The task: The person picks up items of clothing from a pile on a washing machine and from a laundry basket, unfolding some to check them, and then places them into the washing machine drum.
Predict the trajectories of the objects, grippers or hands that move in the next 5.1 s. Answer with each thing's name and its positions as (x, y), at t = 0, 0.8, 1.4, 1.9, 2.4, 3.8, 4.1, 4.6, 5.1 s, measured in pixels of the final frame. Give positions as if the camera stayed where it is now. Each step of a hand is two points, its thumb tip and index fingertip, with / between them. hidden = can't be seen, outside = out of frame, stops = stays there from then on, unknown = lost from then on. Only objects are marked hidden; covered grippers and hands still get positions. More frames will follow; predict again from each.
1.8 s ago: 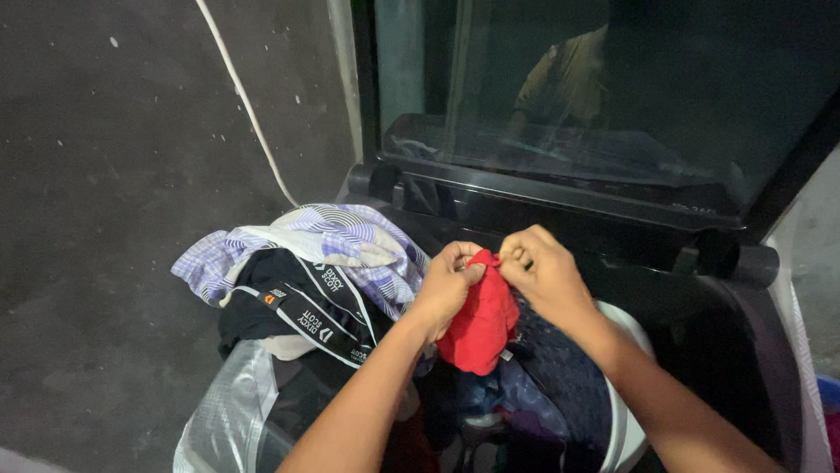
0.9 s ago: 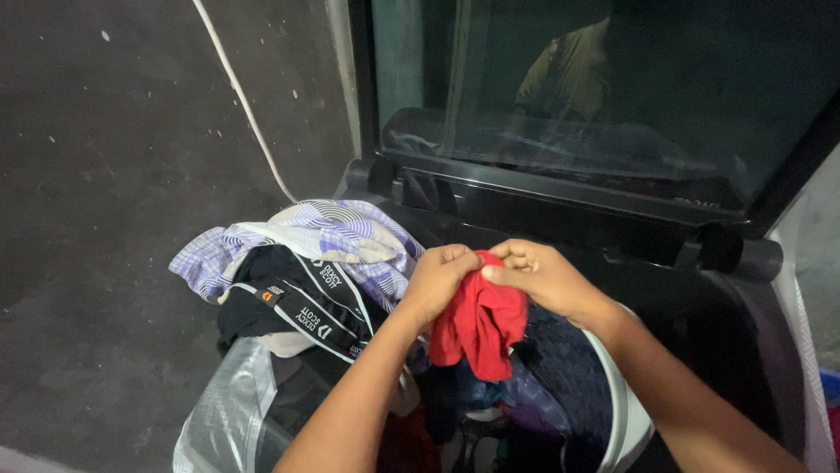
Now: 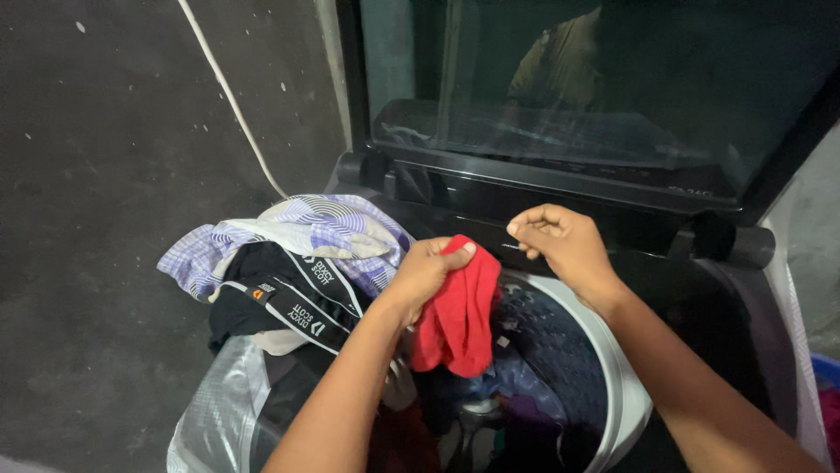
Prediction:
red underwear: (459, 309) (466, 306) (461, 306) (473, 312) (465, 306) (466, 306) (464, 306) (465, 298) (457, 281)
left hand: (471, 247)/(478, 259) (473, 254)/(482, 253) (468, 253)/(483, 254) (475, 255)/(488, 253) (469, 250)/(481, 248) (469, 254)/(482, 248) (473, 256)/(487, 249) (462, 238)/(479, 238) (452, 232)/(461, 227)
right hand: (517, 229)/(513, 225) (502, 249)/(498, 244) (493, 252)/(492, 244) (501, 249)/(502, 241) (522, 231)/(515, 239) (498, 246)/(495, 238) (499, 250)/(497, 245) (517, 225)/(518, 239) (489, 260)/(484, 251)

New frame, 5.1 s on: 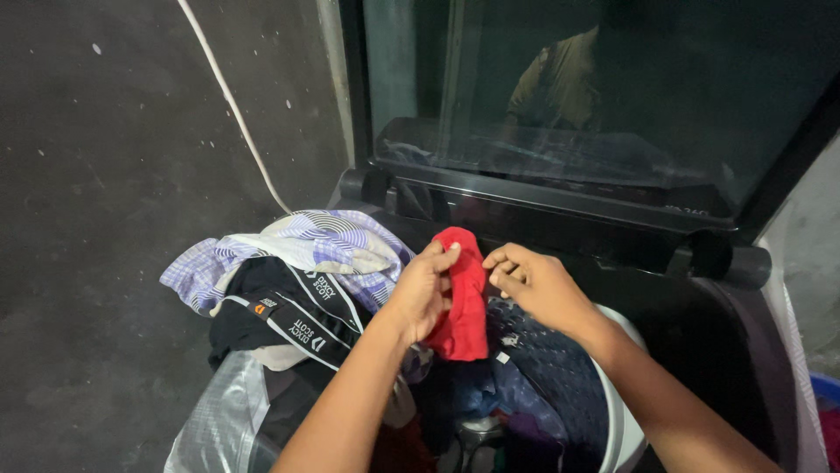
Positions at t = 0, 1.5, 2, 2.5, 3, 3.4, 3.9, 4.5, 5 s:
red underwear: (461, 297) (481, 344) (483, 329) (465, 294) (476, 295) (491, 305) (491, 293) (471, 299) (462, 301)
left hand: (456, 248)/(465, 242) (487, 279)/(494, 282) (472, 256)/(497, 259) (431, 229)/(460, 228) (440, 233)/(457, 220) (460, 250)/(484, 256) (466, 256)/(482, 247) (461, 247)/(477, 252) (463, 278)/(468, 261)
right hand: (493, 276)/(487, 267) (501, 257)/(502, 266) (501, 253)/(492, 254) (527, 231)/(510, 252) (525, 249)/(516, 225) (529, 245)/(522, 225) (530, 239)/(527, 235) (532, 238)/(538, 236) (493, 254)/(493, 247)

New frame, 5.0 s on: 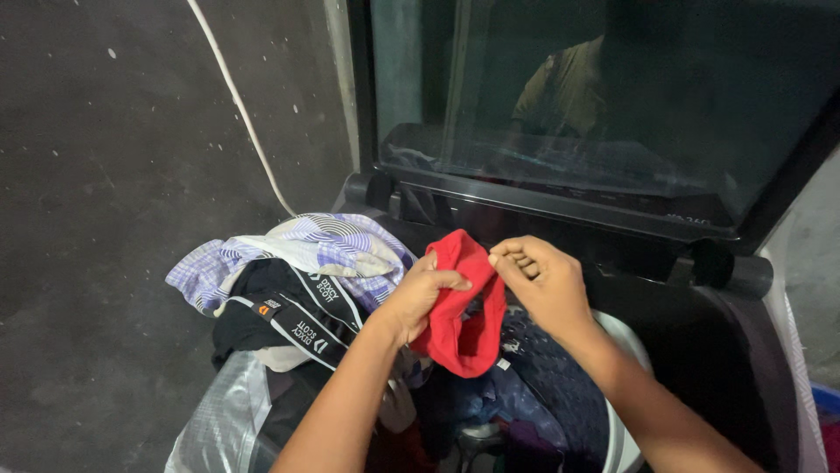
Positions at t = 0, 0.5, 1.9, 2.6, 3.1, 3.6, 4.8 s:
red underwear: (465, 305) (467, 313) (467, 312) (466, 306) (466, 312) (476, 321) (472, 285)
left hand: (465, 282)/(470, 265) (463, 300)/(477, 272) (464, 298)/(475, 277) (474, 262)/(467, 265) (484, 272)/(484, 280) (474, 288)/(443, 304) (422, 244)/(447, 245)
right hand: (495, 258)/(495, 251) (493, 269)/(488, 256) (487, 276)/(487, 265) (503, 266)/(501, 257) (491, 289)/(480, 281) (518, 256)/(497, 253) (508, 282)/(516, 296)

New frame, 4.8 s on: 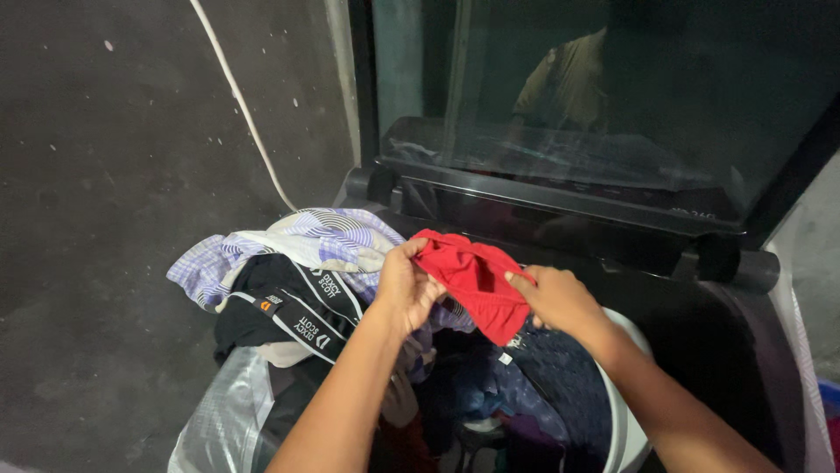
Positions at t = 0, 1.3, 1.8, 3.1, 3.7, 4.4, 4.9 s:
red underwear: (475, 281) (481, 293) (472, 309) (486, 306) (522, 273) (535, 267) (545, 267)
left hand: (424, 240)/(450, 241) (456, 260)/(474, 263) (436, 253)/(438, 243) (444, 242)/(442, 249) (488, 312)/(480, 282) (472, 295)/(477, 288) (497, 304)/(507, 299)
right hand: (512, 277)/(519, 292) (504, 271)/(497, 265) (494, 289)/(478, 297) (518, 291)/(507, 296) (549, 229)/(525, 216) (567, 215)/(546, 195) (571, 220)/(560, 195)

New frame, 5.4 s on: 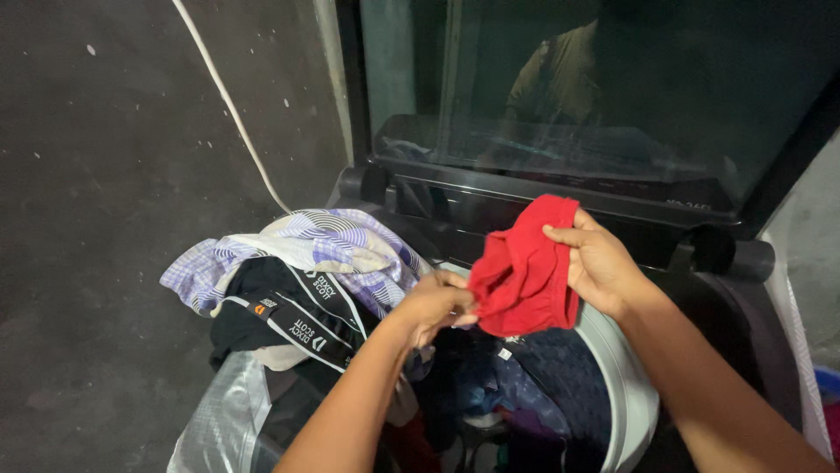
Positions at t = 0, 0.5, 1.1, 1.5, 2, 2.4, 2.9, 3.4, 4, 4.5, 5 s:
red underwear: (526, 271) (502, 296) (512, 319) (515, 330) (502, 301) (489, 281) (508, 300) (465, 339) (519, 361) (511, 367) (512, 380)
left hand: (477, 299)/(473, 287) (429, 319)/(434, 301) (465, 331)/(461, 260) (496, 338)/(503, 296) (468, 265)/(457, 284) (418, 249)/(423, 236) (428, 245)/(425, 243) (467, 279)/(468, 277) (489, 297)/(488, 293) (492, 301)/(490, 300) (482, 287)/(477, 288)
right hand: (550, 225)/(543, 207) (545, 257)/(532, 255) (532, 267)/(521, 256) (528, 283)/(500, 260) (556, 260)/(535, 234) (542, 276)/(519, 251) (550, 241)/(536, 245) (518, 323)/(511, 278) (517, 330)/(523, 322) (526, 355)/(526, 343) (524, 379)/(528, 374)

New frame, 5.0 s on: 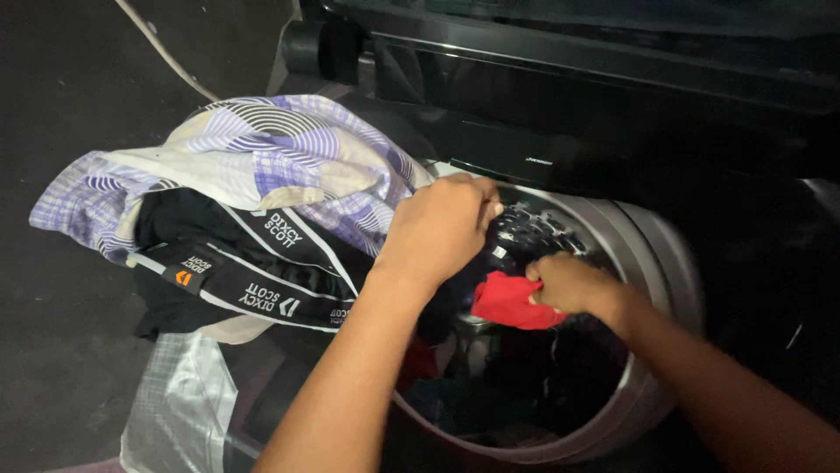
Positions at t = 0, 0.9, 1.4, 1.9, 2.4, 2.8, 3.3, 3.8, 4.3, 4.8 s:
left hand: (498, 206)/(489, 206) (505, 230)/(504, 224) (519, 219)/(519, 211) outside outside outside outside outside outside outside
right hand: (531, 300)/(533, 292) (475, 293)/(467, 288) (602, 245)/(577, 218) outside outside (801, 401)/(794, 379) (751, 449)/(744, 440) (758, 452)/(751, 445) (760, 456)/(751, 446) outside

